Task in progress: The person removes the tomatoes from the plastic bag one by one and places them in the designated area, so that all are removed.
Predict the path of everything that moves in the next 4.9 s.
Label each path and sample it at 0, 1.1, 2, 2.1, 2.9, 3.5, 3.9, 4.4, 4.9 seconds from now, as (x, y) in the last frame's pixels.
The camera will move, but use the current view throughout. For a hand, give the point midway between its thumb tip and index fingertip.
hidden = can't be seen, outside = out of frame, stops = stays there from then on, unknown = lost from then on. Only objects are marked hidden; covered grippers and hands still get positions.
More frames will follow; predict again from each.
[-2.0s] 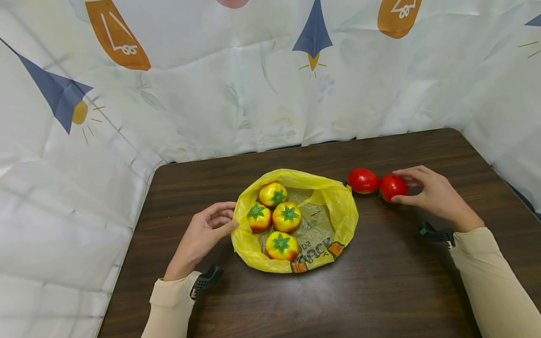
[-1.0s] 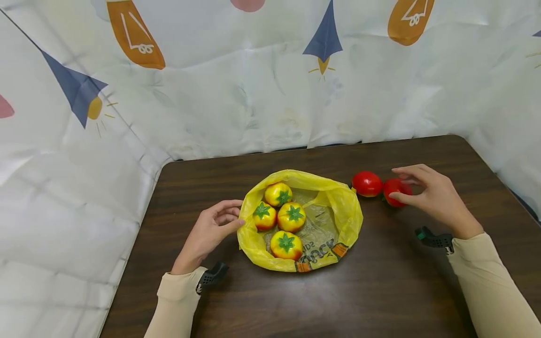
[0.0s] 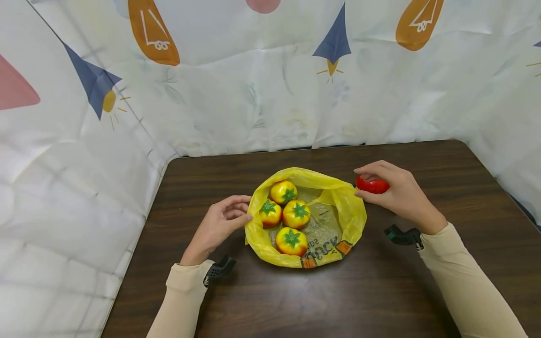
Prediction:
right hand: (351, 186) (306, 225) (292, 243) (290, 244) (289, 249) (290, 251) (291, 252) (294, 249) (299, 242)

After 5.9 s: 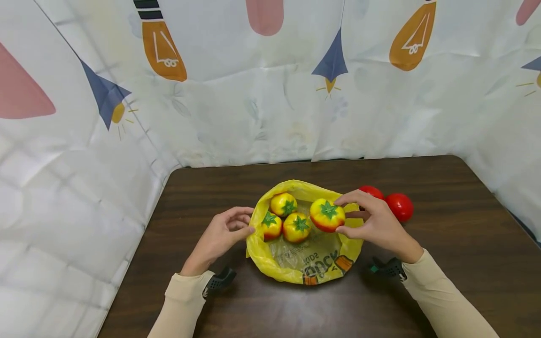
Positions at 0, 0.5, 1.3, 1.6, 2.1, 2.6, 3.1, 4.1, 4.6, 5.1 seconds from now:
yellow-red tomato with green stem: (327, 215) (348, 200) (367, 192) (371, 194) (374, 199) (377, 206) (377, 211) (375, 217) (374, 217) (371, 220)
right hand: (330, 220) (353, 208) (373, 202) (376, 202) (379, 209) (379, 216) (379, 221) (374, 227) (373, 227) (379, 224)

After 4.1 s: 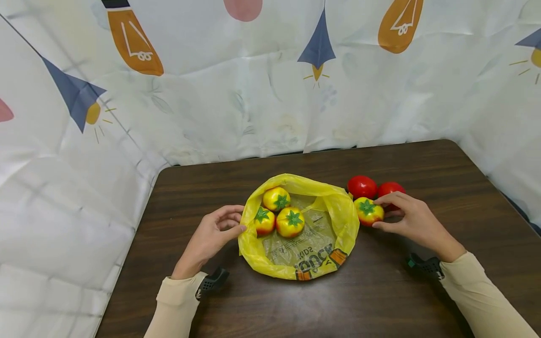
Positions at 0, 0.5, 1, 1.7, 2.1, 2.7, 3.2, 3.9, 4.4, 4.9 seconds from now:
right hand: (369, 218) (367, 218) (374, 215) (370, 207) (348, 203) (318, 199) (300, 207) (292, 215) (290, 218) (288, 222)

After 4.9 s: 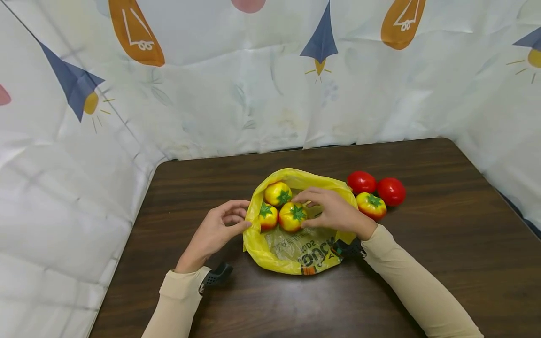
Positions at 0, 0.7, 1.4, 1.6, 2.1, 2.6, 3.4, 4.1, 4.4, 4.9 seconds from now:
yellow-red tomato with green stem: (292, 217) (293, 218) (293, 218) (293, 219) (292, 221) (294, 222) (308, 210) (363, 188) (384, 182) (404, 172)
right hand: (288, 216) (289, 217) (287, 219) (287, 219) (286, 222) (286, 223) (302, 210) (363, 190) (384, 181) (405, 173)

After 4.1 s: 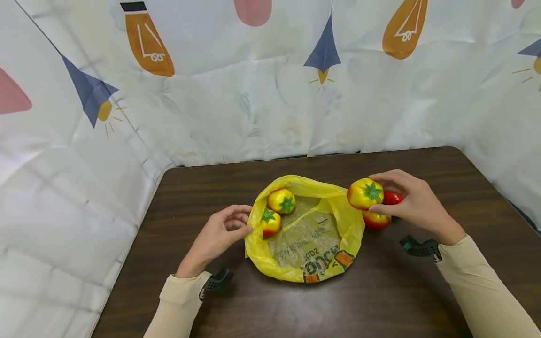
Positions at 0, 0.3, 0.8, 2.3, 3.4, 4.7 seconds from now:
yellow-red tomato with green stem: (365, 193) (386, 187) (407, 179) (420, 183) (410, 184) (410, 184)
right hand: (366, 196) (387, 188) (410, 180) (421, 185) (427, 183) (379, 171)

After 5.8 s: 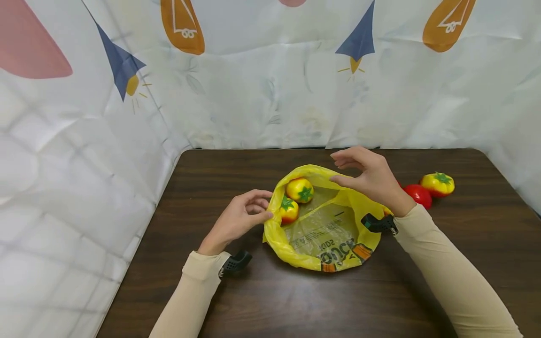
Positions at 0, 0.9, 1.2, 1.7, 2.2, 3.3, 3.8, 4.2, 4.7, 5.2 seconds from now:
yellow-red tomato with green stem: (299, 191) (299, 191) (299, 191) (298, 190) (297, 191) (302, 193) (307, 191) (320, 188) (336, 185) (357, 183)
right hand: (327, 171) (298, 186) (296, 188) (291, 191) (290, 192) (293, 196) (299, 193) (313, 190) (330, 187) (352, 183)

